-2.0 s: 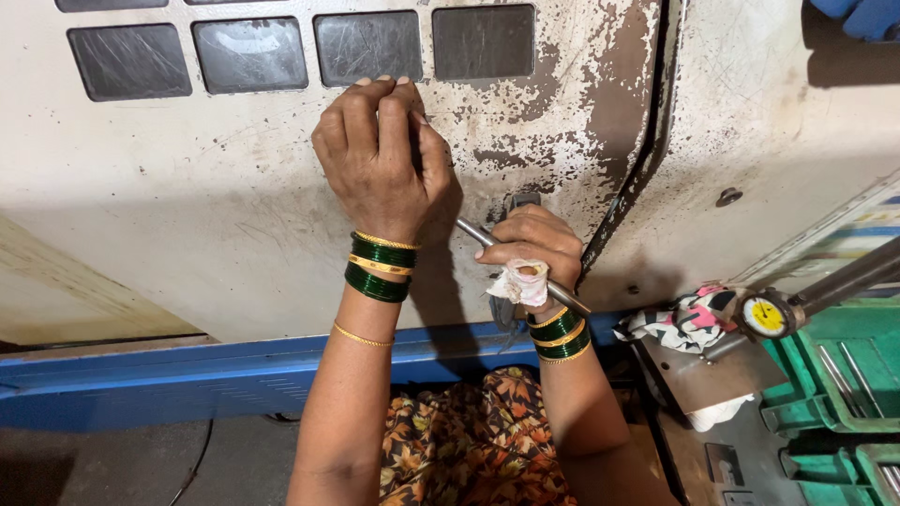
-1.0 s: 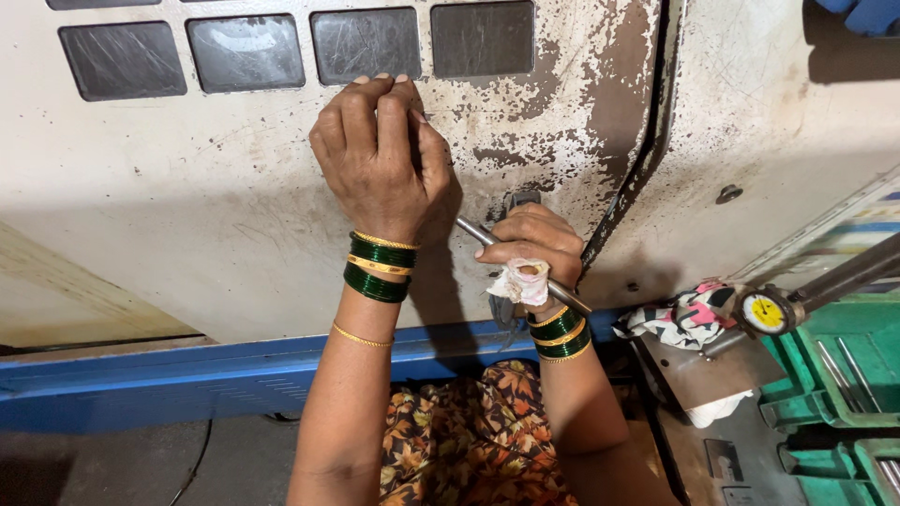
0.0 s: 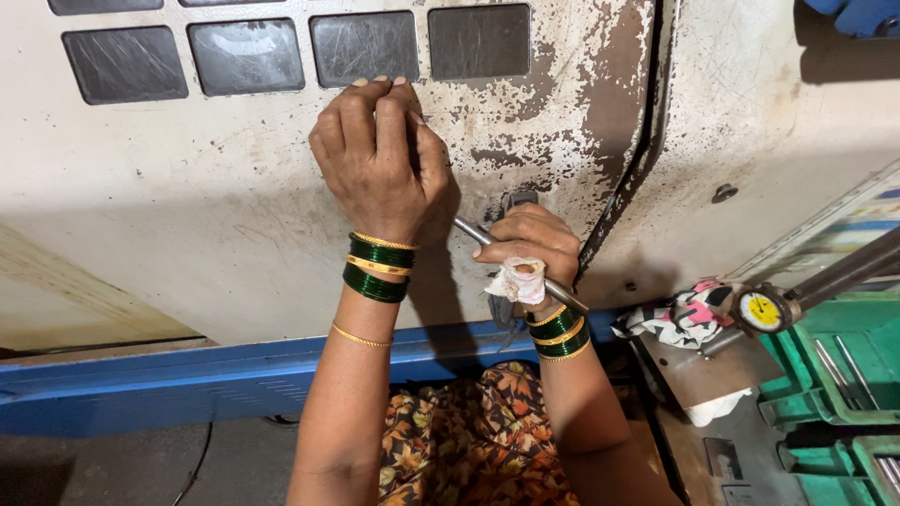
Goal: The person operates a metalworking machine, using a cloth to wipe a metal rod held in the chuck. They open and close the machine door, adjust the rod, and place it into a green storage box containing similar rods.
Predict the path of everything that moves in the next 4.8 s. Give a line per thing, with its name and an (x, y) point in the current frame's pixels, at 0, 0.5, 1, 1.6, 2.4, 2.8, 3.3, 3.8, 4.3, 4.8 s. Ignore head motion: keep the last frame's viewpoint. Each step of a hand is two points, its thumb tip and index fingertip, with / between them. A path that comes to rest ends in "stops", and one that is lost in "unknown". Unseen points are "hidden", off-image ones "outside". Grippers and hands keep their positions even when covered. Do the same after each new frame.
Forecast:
right hand: (482, 267)/(479, 253) (484, 266)/(480, 251) (480, 260)/(479, 250) (485, 267)/(480, 252) (486, 265)/(477, 241) (486, 269)/(480, 252) (480, 265)/(480, 258) (488, 267)/(480, 258) (495, 271)/(473, 253) (498, 282)/(475, 253)

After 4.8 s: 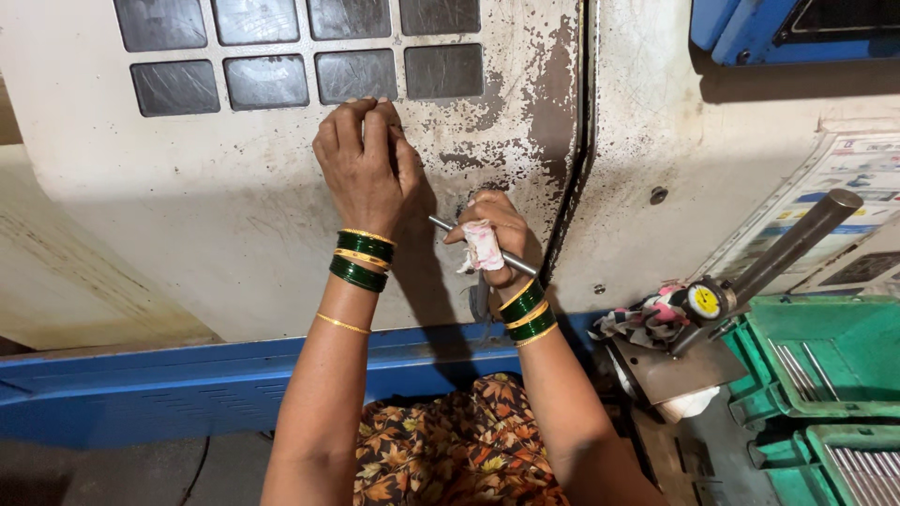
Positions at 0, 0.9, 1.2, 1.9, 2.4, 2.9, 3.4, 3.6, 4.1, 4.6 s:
white sliding machine door with windows and handle: (316, 179) (316, 179) (316, 173) (303, 175) (222, 183) (141, 179) (107, 190) (102, 188) (94, 191) (94, 188)
steel rod: (484, 246) (483, 251) (481, 251) (580, 234) (543, 323) (512, 337) (524, 216) (521, 179) (501, 144) (524, 173)
steel rod: hidden hidden hidden hidden hidden (514, 105) (514, 105) (514, 105) (508, 101) (539, 163)
left hand: (399, 139)/(384, 111) (455, 285)/(455, 264) (491, 286)/(498, 268) (485, 269)/(481, 277) (422, 266)/(420, 269) (368, 269)/(372, 276) (345, 272)/(349, 278) (343, 275)/(347, 280) (338, 279)/(341, 290) (342, 277)/(346, 289)
right hand: (467, 251)/(452, 236) (499, 279)/(449, 235) (493, 265)/(450, 235) (620, 219)/(580, 225) (544, 286)/(537, 307) (511, 311)/(499, 312) (517, 205)/(513, 207) (514, 162)/(509, 167) (494, 127)/(493, 136) (530, 149)/(523, 153)

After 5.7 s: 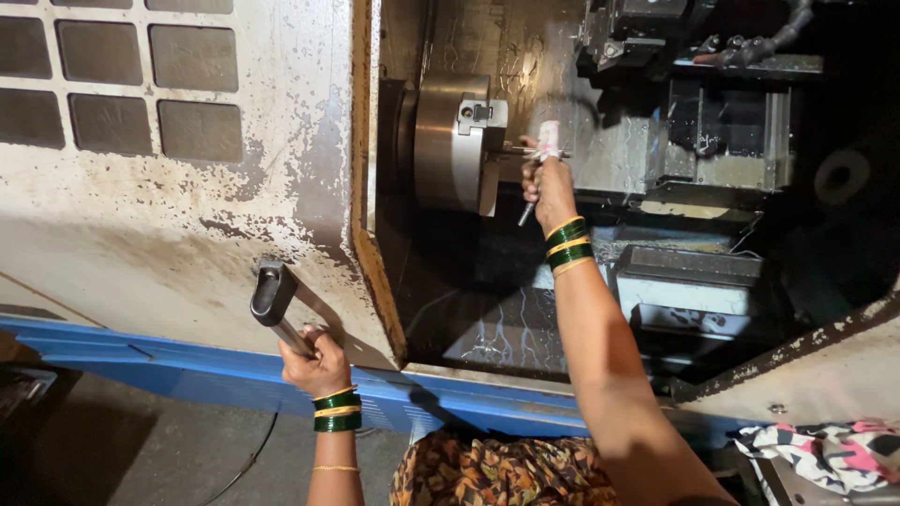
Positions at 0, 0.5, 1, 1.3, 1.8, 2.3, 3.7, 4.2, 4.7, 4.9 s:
white sliding machine door with windows and handle: (84, 221) (84, 216) (70, 218) (71, 219) (70, 224) (93, 228) (318, 232) (306, 227) (419, 265) (419, 265)
steel rod: (537, 152) (517, 152) (515, 152) (516, 150) (516, 152) (509, 159) hidden hidden hidden hidden
steel rod: (532, 205) (523, 217) (514, 188) (513, 182) (518, 190) (568, 226) outside hidden outside outside
left hand: (308, 326)/(309, 334) (303, 324)/(306, 333) (297, 329)/(298, 334) (299, 333)/(300, 339) (298, 334)/(299, 338) (305, 324)/(302, 325) (519, 361)/(514, 363) (515, 359)/(507, 365) (495, 392)/(463, 362) (564, 478)/(574, 460)
right hand: (543, 158)/(524, 143) (514, 200)/(550, 150) (500, 188)/(549, 148) (500, 187)/(547, 146) (503, 197)/(546, 149) (545, 216)/(544, 180) outside outside (874, 496)/(891, 435) outside/(799, 498)

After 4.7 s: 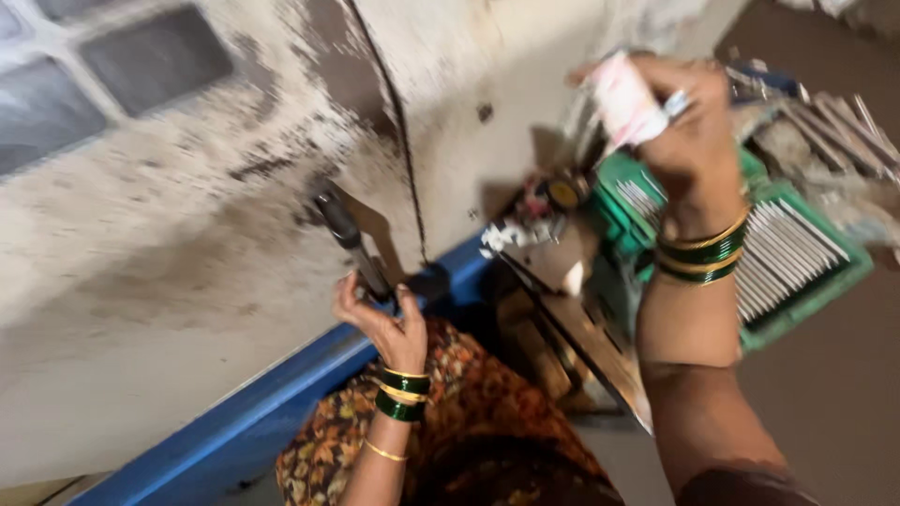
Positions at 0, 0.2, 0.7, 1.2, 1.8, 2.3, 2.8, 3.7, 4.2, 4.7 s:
steel rod: (675, 105) (607, 226) (562, 248) (558, 250) (557, 243) (559, 233) (555, 231) (558, 235) (623, 276) (627, 281)
left hand: (395, 291)/(355, 283) (482, 307)/(479, 287) (548, 279)/(540, 251) (547, 270)/(540, 259) (540, 268)/(538, 259) (543, 262)/(539, 249) (540, 258)/(529, 244) (542, 262)/(539, 253) (599, 309)/(598, 295) (585, 289)/(586, 281)
right hand: (609, 113)/(597, 80) (578, 216)/(589, 196) (549, 237)/(535, 252) (544, 236)/(539, 251) (541, 232)/(534, 239) (544, 226)/(537, 234) (539, 220)/(539, 209) (538, 225)/(534, 229) (616, 264)/(605, 272) (637, 308)/(636, 283)

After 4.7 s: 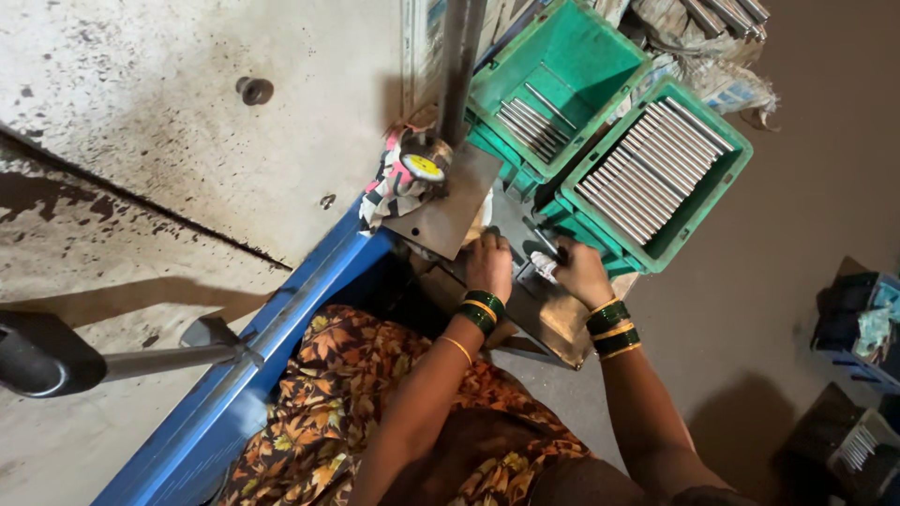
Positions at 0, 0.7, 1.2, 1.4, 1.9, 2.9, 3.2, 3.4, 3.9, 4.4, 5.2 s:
steel rod: (541, 238) (538, 264) (459, 293) (459, 294) (532, 279) (573, 242) (573, 235) (572, 239) (558, 250) (496, 275) (449, 290)
flat notched metal gauge: (509, 256) (509, 268) (459, 276) (459, 276) (513, 274) (486, 187) stops
small metal gauge block: hidden hidden hidden hidden hidden (549, 289) (546, 292) (548, 290) (542, 288) (483, 270) (453, 277)
left hand: (501, 253)/(500, 244) (491, 260)/(501, 263) (442, 274)/(460, 268) (441, 270)/(461, 271) (510, 260)/(519, 268) (486, 229)/(483, 223) (546, 289)/(534, 275) (549, 291)/(536, 274) (551, 300)/(542, 285) (472, 270)/(479, 258) (449, 280)/(456, 263)
right hand: (555, 266)/(551, 238) (546, 253)/(543, 245) (478, 260)/(474, 221) (479, 259)/(478, 217) (545, 247)/(550, 215) (579, 239)/(576, 207) (581, 235)/(576, 203) (579, 240)/(572, 206) (570, 235)/(565, 206) (515, 238)/(516, 207) (474, 245)/(486, 210)

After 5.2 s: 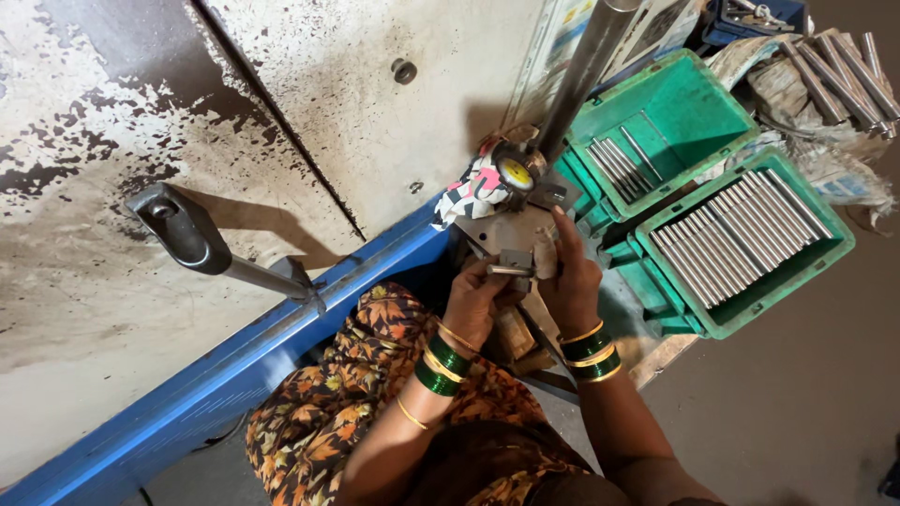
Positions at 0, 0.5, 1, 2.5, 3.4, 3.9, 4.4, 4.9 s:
steel rod: (517, 271) (565, 267) (679, 233) (636, 145) (633, 197) stops
pink, black and white patterned cloth: (472, 187) (472, 187) (472, 187) (472, 187) (469, 213) (428, 345) (382, 348) (365, 371)
small metal gauge block: (516, 266) (551, 269) (544, 259) hidden hidden hidden hidden hidden
left hand: (504, 273)/(512, 259) (535, 272)/(544, 263) (535, 253)/(535, 245) (557, 316)/(557, 298) (455, 322)/(451, 302) (407, 328)/(441, 294) (356, 343)/(375, 311) (341, 364)/(359, 332)
right hand: (539, 242)/(561, 211) (575, 234)/(595, 201) (682, 240)/(702, 207) (633, 142)/(621, 136) (478, 230)/(477, 176) (397, 307)/(394, 262) (340, 399)/(336, 323) (382, 385)/(336, 344)

